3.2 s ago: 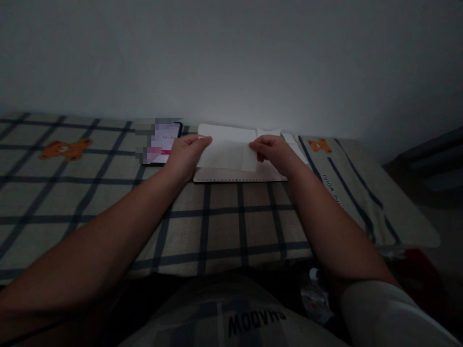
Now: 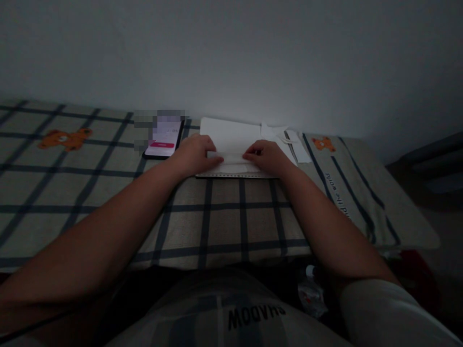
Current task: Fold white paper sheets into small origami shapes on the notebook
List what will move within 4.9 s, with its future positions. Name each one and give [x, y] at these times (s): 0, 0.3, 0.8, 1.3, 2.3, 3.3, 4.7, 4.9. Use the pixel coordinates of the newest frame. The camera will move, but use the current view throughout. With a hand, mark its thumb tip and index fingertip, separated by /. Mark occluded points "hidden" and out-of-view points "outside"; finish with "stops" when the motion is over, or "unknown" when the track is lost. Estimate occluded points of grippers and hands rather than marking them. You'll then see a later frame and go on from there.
thin white paper sheet: [234, 159] [233, 159] [234, 162] [233, 154] [233, 154] [235, 172] [236, 171] [235, 164]
left hand: [222, 160]/[216, 159] [222, 161]/[215, 156] [224, 154]/[219, 153] [225, 142]/[221, 143] [224, 141]/[219, 145] [232, 158]/[221, 162] [232, 162]/[223, 164] [229, 149]/[222, 153]
right hand: [243, 156]/[245, 158] [243, 158]/[246, 157] [245, 153]/[244, 154] [246, 144]/[248, 146] [248, 143]/[247, 144] [239, 161]/[241, 167] [240, 160]/[244, 166] [241, 154]/[243, 160]

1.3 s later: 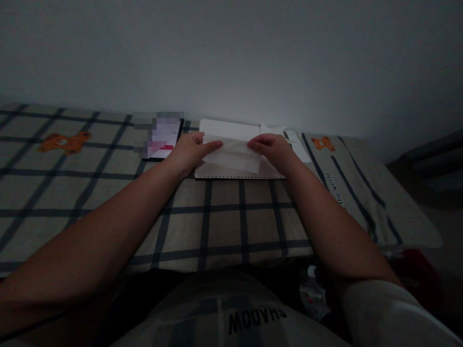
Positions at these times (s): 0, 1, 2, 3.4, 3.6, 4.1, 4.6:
thin white paper sheet: [233, 155] [233, 155] [235, 173] [236, 172] [234, 165] [232, 153] [229, 152]
left hand: [224, 143]/[220, 145] [223, 142]/[218, 147] [231, 160]/[220, 164] [231, 163]/[222, 165] [228, 150]/[222, 154] [227, 144]/[224, 143] [224, 138]/[222, 137]
right hand: [246, 145]/[247, 147] [247, 144]/[246, 145] [238, 162]/[241, 168] [239, 161]/[243, 167] [240, 155]/[243, 161] [238, 145]/[239, 151] [235, 147]/[237, 153]

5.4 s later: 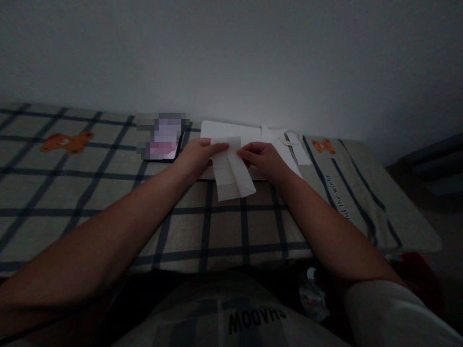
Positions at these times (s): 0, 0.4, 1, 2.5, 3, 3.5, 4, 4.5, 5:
thin white paper sheet: [231, 170] [230, 171] [231, 173] [227, 151] [227, 142] [227, 134] [227, 131] [227, 128] [231, 121]

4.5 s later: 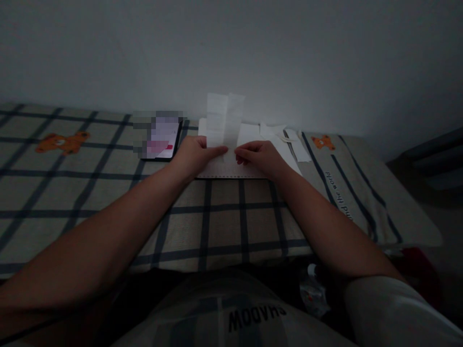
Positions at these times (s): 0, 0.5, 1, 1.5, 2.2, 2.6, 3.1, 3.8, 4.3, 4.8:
thin white paper sheet: [224, 125] [228, 118] [234, 121] [227, 154] [230, 157] [230, 158] [232, 156] [230, 156] [229, 157] [233, 157]
left hand: [228, 150]/[222, 151] [228, 152]/[221, 154] [219, 138]/[212, 142] [216, 156]/[214, 160] [222, 159]/[229, 160] [221, 161]/[227, 162] [218, 161]/[222, 166] [227, 162]/[225, 161] [225, 162]/[225, 161] [229, 163]/[226, 159]
right hand: [234, 150]/[234, 156] [237, 145]/[236, 150] [234, 150]/[235, 155] [239, 158]/[234, 157] [236, 159]/[229, 156] [236, 158]/[229, 156] [240, 158]/[237, 160] [232, 161]/[231, 154] [234, 162]/[231, 157] [241, 161]/[242, 160]

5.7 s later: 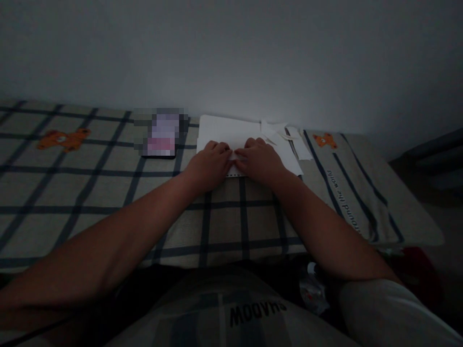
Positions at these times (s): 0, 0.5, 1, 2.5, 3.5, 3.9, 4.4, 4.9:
thin white paper sheet: [233, 155] [235, 153] [233, 152] [228, 169] [223, 149] [225, 149] [226, 157] [220, 161]
left hand: [232, 162]/[231, 156] [231, 162]/[230, 156] [229, 161]/[227, 155] [230, 153]/[228, 157] [220, 134]/[223, 139] [219, 135]/[221, 139] [223, 140]/[224, 145] [222, 143]/[222, 150]
right hand: [236, 160]/[236, 157] [242, 158]/[248, 157] [242, 157]/[239, 149] [239, 147]/[235, 145] [250, 131]/[240, 126] [235, 163]/[227, 158] [237, 161]/[230, 152] [246, 146]/[239, 133]

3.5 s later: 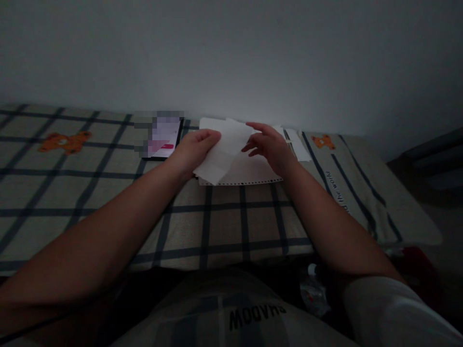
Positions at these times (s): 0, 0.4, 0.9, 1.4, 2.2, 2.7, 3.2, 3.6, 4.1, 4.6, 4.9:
thin white paper sheet: [224, 151] [225, 151] [226, 159] [221, 162] [225, 174] [227, 168] [229, 169] [235, 172] stops
left hand: [220, 136]/[223, 141] [219, 137]/[221, 142] [223, 142]/[224, 147] [222, 145]/[223, 152] [230, 152]/[228, 156] [236, 162]/[233, 150] [238, 164]/[233, 150] [239, 158]/[236, 162] [235, 155]/[234, 160] [234, 152]/[235, 159] [234, 150]/[234, 161]
right hand: [250, 133]/[240, 128] [235, 165]/[227, 160] [237, 163]/[230, 154] [246, 148]/[239, 135] [243, 155]/[244, 155] [248, 144]/[248, 146] [245, 143]/[251, 142] [240, 145]/[245, 142] [236, 146]/[240, 144] [236, 144]/[242, 153] [235, 143]/[243, 153]

